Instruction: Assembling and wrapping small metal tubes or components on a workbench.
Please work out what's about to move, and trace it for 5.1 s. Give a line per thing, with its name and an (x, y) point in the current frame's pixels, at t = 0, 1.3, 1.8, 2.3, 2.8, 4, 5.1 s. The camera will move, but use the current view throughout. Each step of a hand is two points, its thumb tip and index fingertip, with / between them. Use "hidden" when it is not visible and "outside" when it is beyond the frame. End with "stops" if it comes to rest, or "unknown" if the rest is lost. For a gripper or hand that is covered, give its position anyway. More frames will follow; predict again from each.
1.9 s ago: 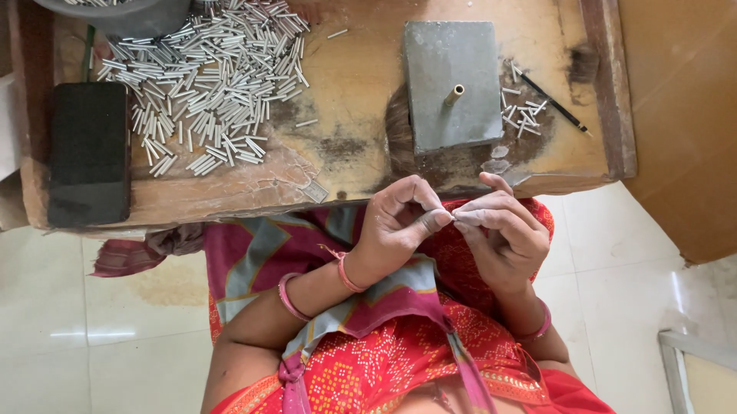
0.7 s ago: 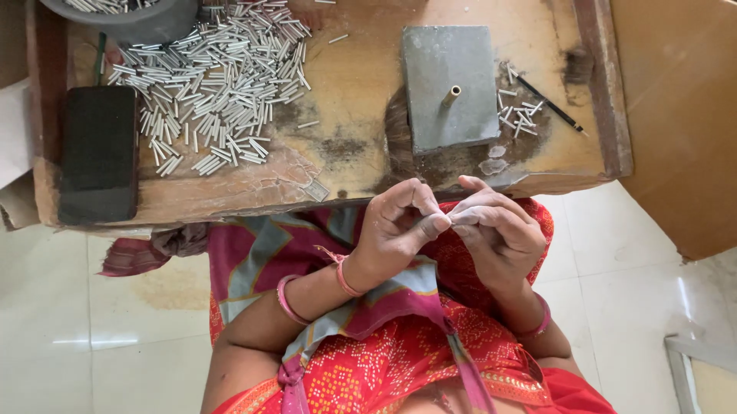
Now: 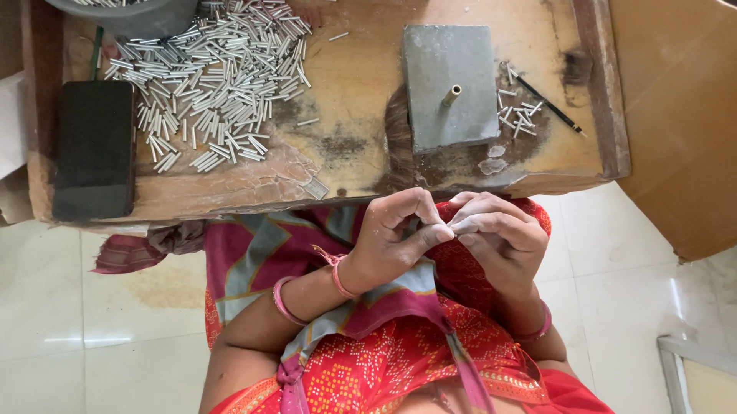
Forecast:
small silver metal tube: (450, 228) (439, 204) (466, 220) hidden hidden hidden hidden
left hand: (450, 232)/(433, 233) (436, 202)/(420, 207) (465, 225)/(451, 223) (380, 146)/(370, 153) (389, 157)/(380, 157) (389, 160)/(416, 129) (394, 169)/(396, 145)
right hand: (458, 233)/(460, 228) (439, 224)/(446, 196) (475, 217)/(474, 213) (466, 186)/(465, 182) (465, 187)/(466, 184) (410, 177)/(409, 161) (435, 168)/(435, 163)

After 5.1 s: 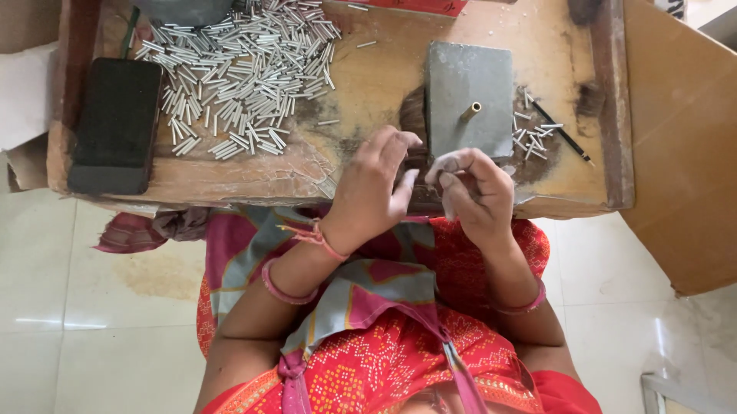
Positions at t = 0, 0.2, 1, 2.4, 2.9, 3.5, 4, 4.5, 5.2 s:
small silver metal tube: hidden hidden hidden hidden hidden (468, 170) (458, 178) (461, 192) (461, 205)
left hand: (409, 174)/(414, 151) (426, 213)/(441, 188) (444, 227)/(442, 223) (336, 122)/(338, 106) (357, 118)/(357, 109) (458, 179)/(468, 169) (451, 198)/(465, 177) (447, 215)/(470, 205) (454, 210)/(447, 203)
right hand: (448, 176)/(449, 172) (451, 200)/(448, 195) (438, 232)/(454, 221) (476, 169)/(473, 171) (470, 171)/(471, 169) (482, 174)/(474, 166) (472, 185)/(464, 177) (480, 209)/(479, 198) (481, 212)/(478, 206)

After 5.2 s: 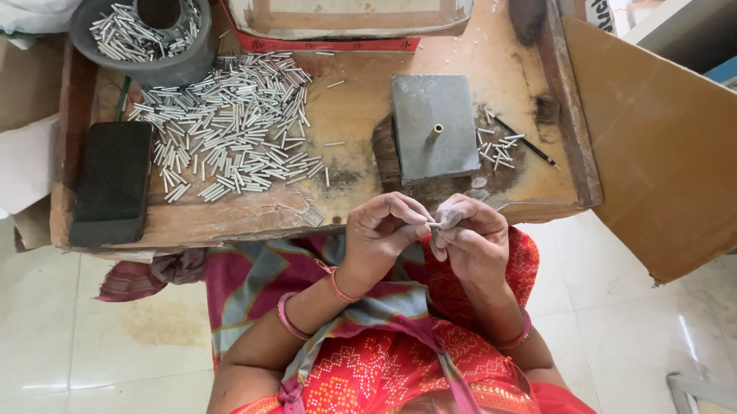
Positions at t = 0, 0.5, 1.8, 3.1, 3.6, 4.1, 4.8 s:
small silver metal tube: (433, 224) (432, 230) (444, 257) (454, 243) (464, 226) (469, 225) (470, 233)
left hand: (427, 229)/(419, 224) (426, 234)/(418, 229) (435, 255)/(430, 255) (449, 244)/(441, 244) (457, 226)/(450, 230) (463, 223)/(456, 227) (464, 234)/(453, 233)
right hand: (453, 229)/(448, 223) (445, 233)/(445, 230) (447, 257)/(453, 252) (451, 245)/(457, 236) (463, 228)/(468, 223) (473, 227)/(481, 220) (475, 231)/(484, 227)

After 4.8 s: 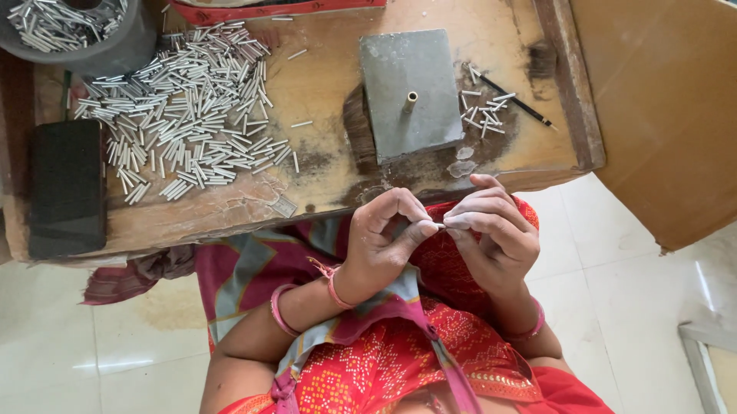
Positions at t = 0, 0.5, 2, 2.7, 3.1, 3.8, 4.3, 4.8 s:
small silver metal tube: (441, 225) (442, 235) (411, 245) hidden hidden hidden hidden hidden
left hand: (435, 226)/(423, 227) (435, 231)/(419, 237) (418, 255)/(402, 255) (300, 164)/(293, 180) (313, 164)/(303, 178) (355, 159)/(355, 146) (336, 150)/(357, 121) (336, 140)/(337, 129)
right hand: (447, 223)/(455, 220) (443, 233)/(453, 230) (424, 246)/(421, 241) (445, 213)/(438, 209) (397, 209)/(393, 205) (494, 122)/(494, 118) (363, 160)/(360, 148) (357, 143)/(354, 130)

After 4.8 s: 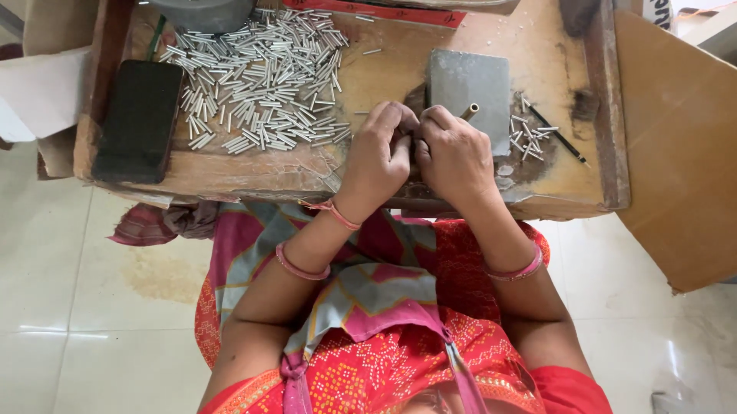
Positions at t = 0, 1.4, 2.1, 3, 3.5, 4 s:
small silver metal tube: hidden hidden hidden (425, 200) (449, 224) hidden
left hand: (406, 133)/(411, 123) (440, 195)/(434, 194) (339, 150)/(350, 142) (412, 212)/(423, 206) (440, 233)/(443, 224) (434, 251)/(445, 242)
right hand: (420, 142)/(420, 129) (444, 199)/(455, 185) (457, 191)/(459, 188) (461, 192)/(464, 190) (473, 228)/(464, 231) (465, 230)/(455, 226)

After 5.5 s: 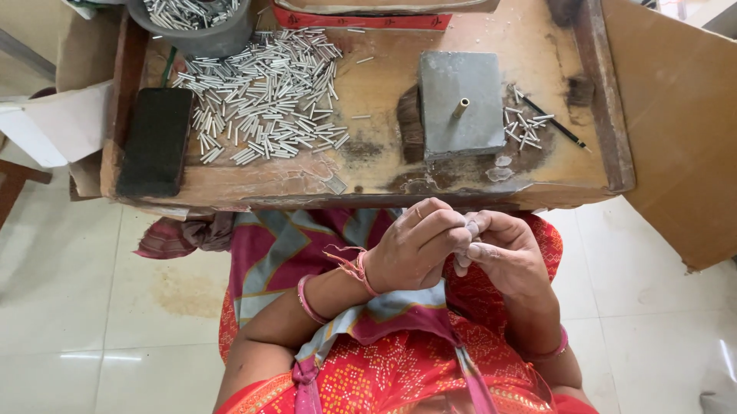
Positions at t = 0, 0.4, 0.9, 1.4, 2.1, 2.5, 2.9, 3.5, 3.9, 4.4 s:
small silver metal tube: hidden hidden hidden hidden (461, 205) (460, 209) (457, 203) (457, 211) (461, 216) (468, 219)
left hand: (460, 254)/(469, 235) (464, 233)/(474, 217) (457, 208)/(464, 192) (454, 218)/(460, 201) (455, 208)/(452, 201) (455, 212)/(450, 207) (451, 210)/(444, 205) (450, 210)/(446, 212) (458, 217)/(448, 218) (460, 219)/(449, 226)
right hand: (476, 247)/(473, 235) (477, 231)/(472, 221) (468, 216)/(466, 207) (470, 219)/(464, 208) (481, 215)/(478, 207) (479, 214)/(477, 205) (468, 209)/(469, 203) (465, 213)/(468, 202) (461, 217)/(471, 212) (471, 217)/(480, 213)

